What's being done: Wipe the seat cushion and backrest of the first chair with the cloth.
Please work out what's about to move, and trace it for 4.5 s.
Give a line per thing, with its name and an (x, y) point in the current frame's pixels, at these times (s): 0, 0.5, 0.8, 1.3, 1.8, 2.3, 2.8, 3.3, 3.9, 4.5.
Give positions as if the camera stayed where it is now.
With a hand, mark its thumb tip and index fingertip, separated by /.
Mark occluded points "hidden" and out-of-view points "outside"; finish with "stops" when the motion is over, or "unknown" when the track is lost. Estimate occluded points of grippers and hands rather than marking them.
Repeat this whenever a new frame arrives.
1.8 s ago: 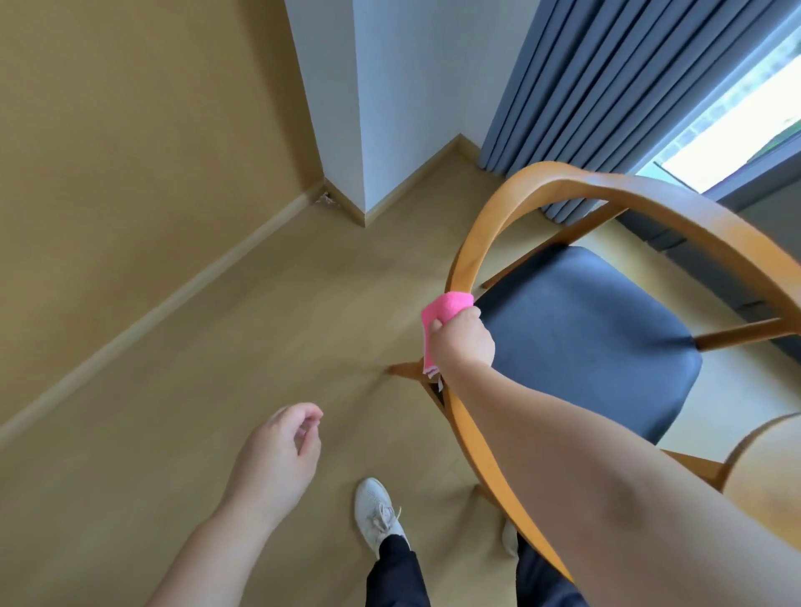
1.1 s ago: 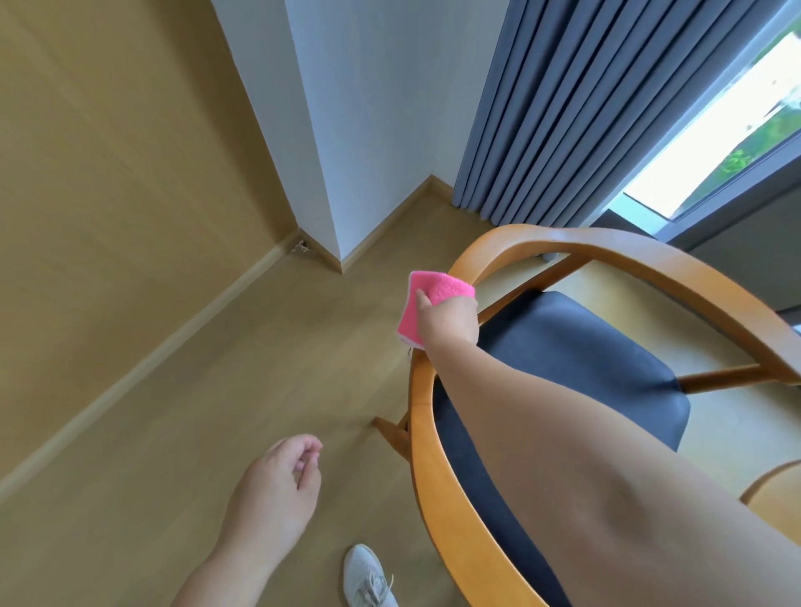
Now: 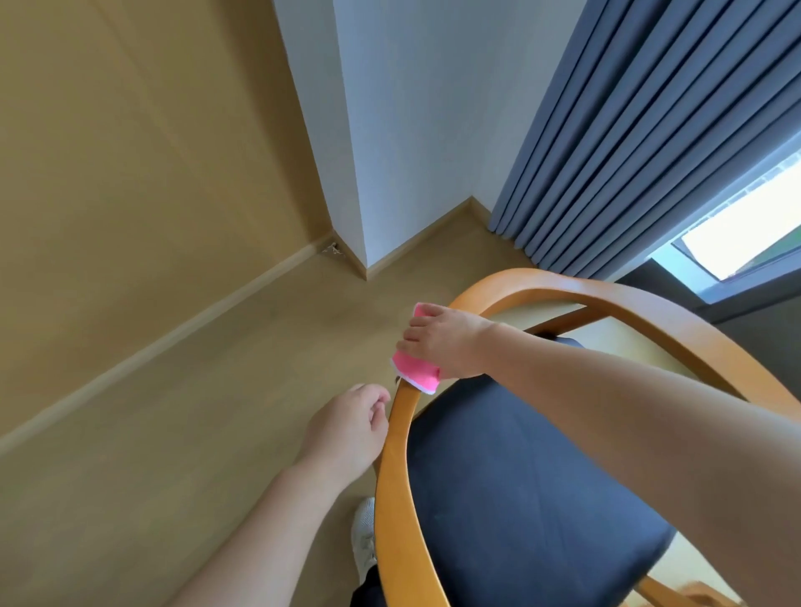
pink cleaning cloth: (417, 359) (447, 330) (474, 309) (534, 295) (593, 303) (647, 325) (710, 369) (762, 418) (800, 470) (740, 496)
left hand: (381, 397)/(390, 389) (414, 370)/(421, 363) (465, 371)/(473, 366) (492, 368)/(501, 363) (529, 368)/(536, 365) (555, 376)/(565, 375) (606, 402)/(614, 401) (662, 431)/(668, 430) (693, 454)/(700, 454) (697, 482)/(707, 449)
right hand: (426, 367)/(401, 346) (452, 339)/(431, 304) (477, 321)/(463, 279) (528, 302)/(533, 268) (588, 308)/(605, 285) (643, 337)/(668, 305) (703, 383)/(746, 348) (748, 432)/outside (790, 490)/outside (746, 496)/(746, 500)

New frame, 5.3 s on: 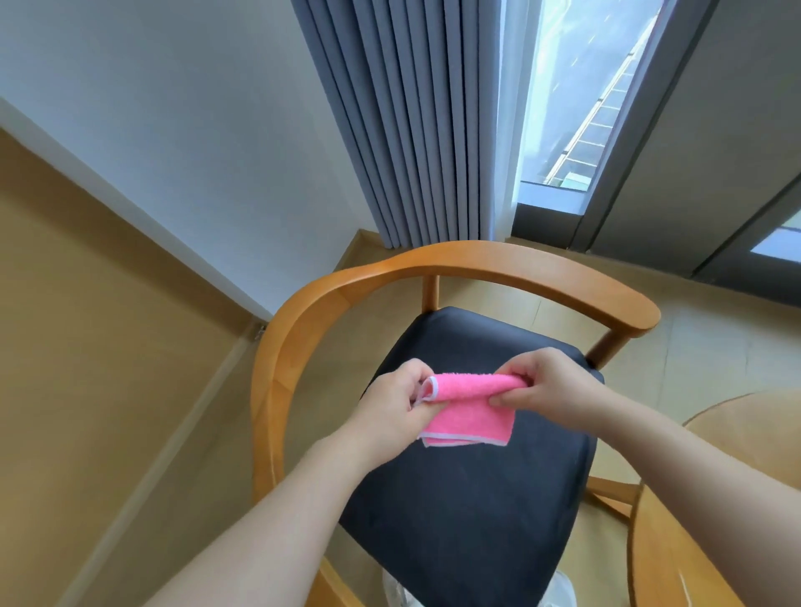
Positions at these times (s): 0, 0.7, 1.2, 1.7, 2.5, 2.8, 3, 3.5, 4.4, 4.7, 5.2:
pink cleaning cloth: (469, 407) (375, 344) (355, 303) (353, 297) (284, 430) (284, 455) (289, 419) (347, 315) (286, 427) (278, 461) (283, 423)
left hand: (451, 392)/(439, 392) (367, 330)/(377, 321) (340, 310)/(343, 286) (343, 314)/(367, 294) (285, 447)/(300, 427) (284, 467)/(300, 446) (289, 436)/(305, 408) (338, 333)/(362, 311) (279, 447)/(295, 420) (254, 458)/(272, 455) (262, 437)/(263, 433)
right hand: (489, 399)/(488, 395) (434, 367)/(426, 348) (428, 353)/(414, 339) (412, 362)/(398, 347) (365, 384)/(347, 370) (361, 383)/(342, 370) (365, 380)/(346, 367) (391, 376)/(375, 364) (356, 400)/(338, 386) (346, 400)/(333, 395) (298, 410)/(293, 427)

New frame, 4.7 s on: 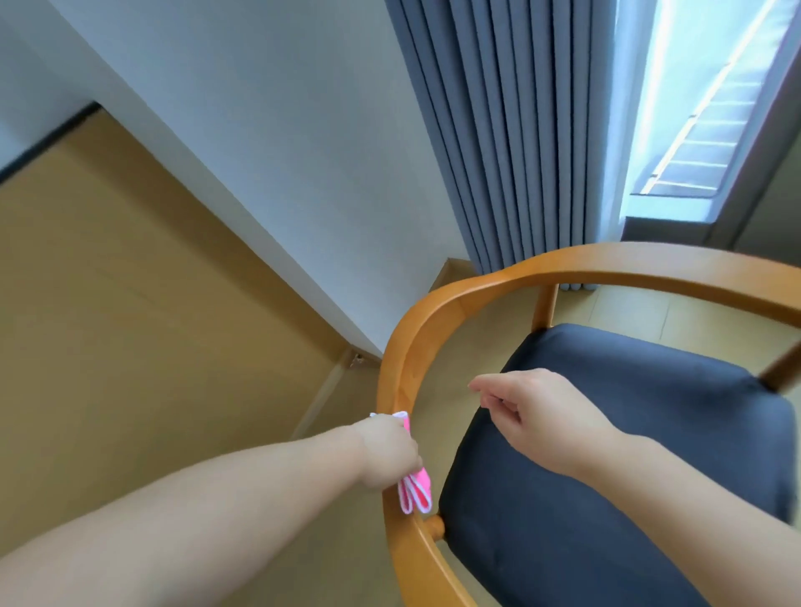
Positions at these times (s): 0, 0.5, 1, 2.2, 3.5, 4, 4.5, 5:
pink cleaning cloth: (411, 471) (455, 405) hidden hidden outside outside outside outside
left hand: (388, 464)/(403, 464) (431, 420)/(433, 415) unknown
right hand: (497, 398)/(479, 393) (528, 356)/(510, 383) unknown

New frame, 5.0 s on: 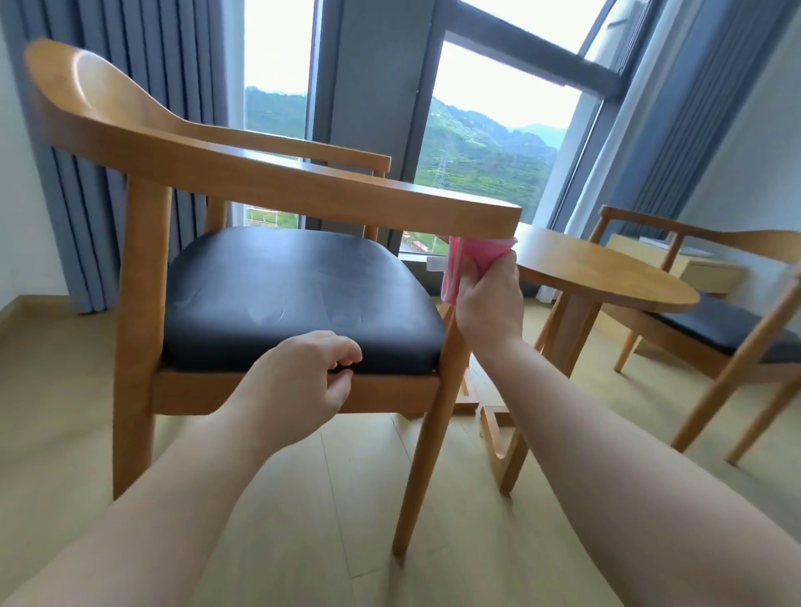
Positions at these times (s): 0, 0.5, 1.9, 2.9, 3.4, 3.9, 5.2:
pink cleaning cloth: (473, 260) (451, 348) (479, 298) (408, 395) (272, 395) (183, 396) (293, 399)
left hand: (348, 366)/(362, 353) (348, 376)/(363, 373) (322, 380)/(338, 378) (252, 478)/(274, 476) (142, 517)/(94, 551) (122, 509)/(58, 555) (191, 504)/(138, 542)
right hand: (469, 254)/(494, 247) (443, 348)/(456, 334) (470, 298)/(485, 282) (434, 423)/(392, 401) (293, 423)/(244, 399) (212, 425)/(148, 403) (319, 429)/(272, 405)

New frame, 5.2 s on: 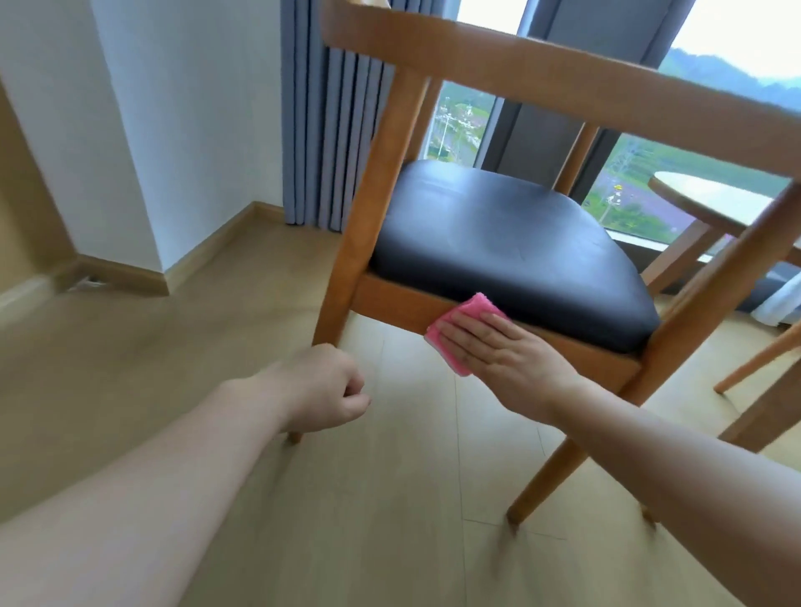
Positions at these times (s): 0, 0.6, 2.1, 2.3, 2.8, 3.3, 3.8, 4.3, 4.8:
pink cleaning cloth: (464, 332) (397, 281) (316, 277) (328, 250) (363, 129) (315, 123) hidden hidden hidden
left hand: (369, 391)/(331, 404) (293, 351)/(252, 374) (247, 340)/(201, 360) (264, 335)/(222, 361) (292, 327)/(246, 347) (241, 176)/(219, 199) unknown
right hand: (482, 368)/(445, 331) (413, 326)/(369, 293) (326, 306)/(305, 271) (347, 279)/(320, 246) (379, 153)/(364, 116) (335, 123)/(305, 107) unknown

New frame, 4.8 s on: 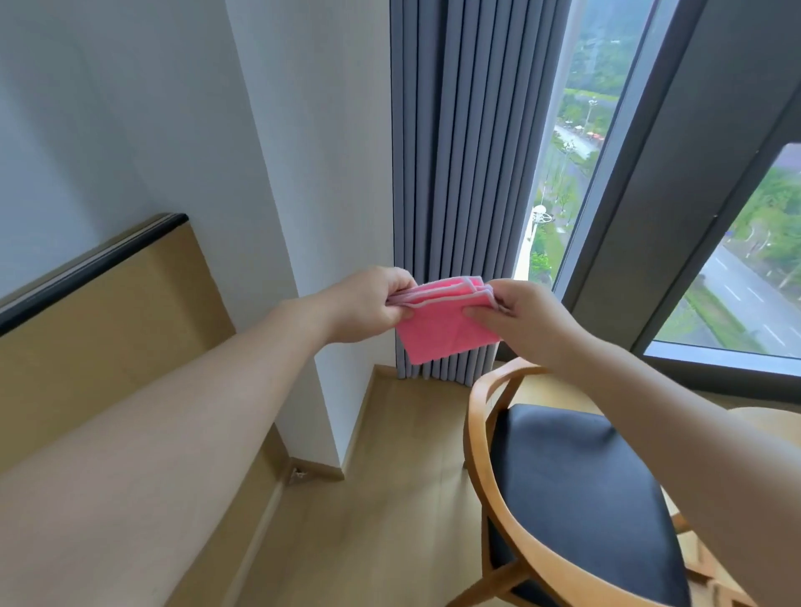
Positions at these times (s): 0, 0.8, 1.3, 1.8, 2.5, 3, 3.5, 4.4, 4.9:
pink cleaning cloth: (446, 319) (448, 256) (456, 345) (459, 433) (477, 438) (468, 399) (499, 370) (467, 425) (492, 496)
left hand: (411, 309)/(419, 311) (433, 245)/(434, 244) (452, 333)/(455, 321) (451, 422)/(444, 410) (433, 419)/(430, 419) (428, 403)/(427, 402) (426, 394)/(429, 392) (433, 425)/(436, 426) (435, 437)/(435, 439)
right hand: (467, 307)/(471, 319) (474, 260)/(472, 269) (466, 351)/(479, 348) (461, 441)/(481, 438) (469, 452)/(469, 425) (461, 409)/(463, 386) (482, 382)/(496, 365) (462, 437)/(459, 413) (487, 504)/(484, 478)

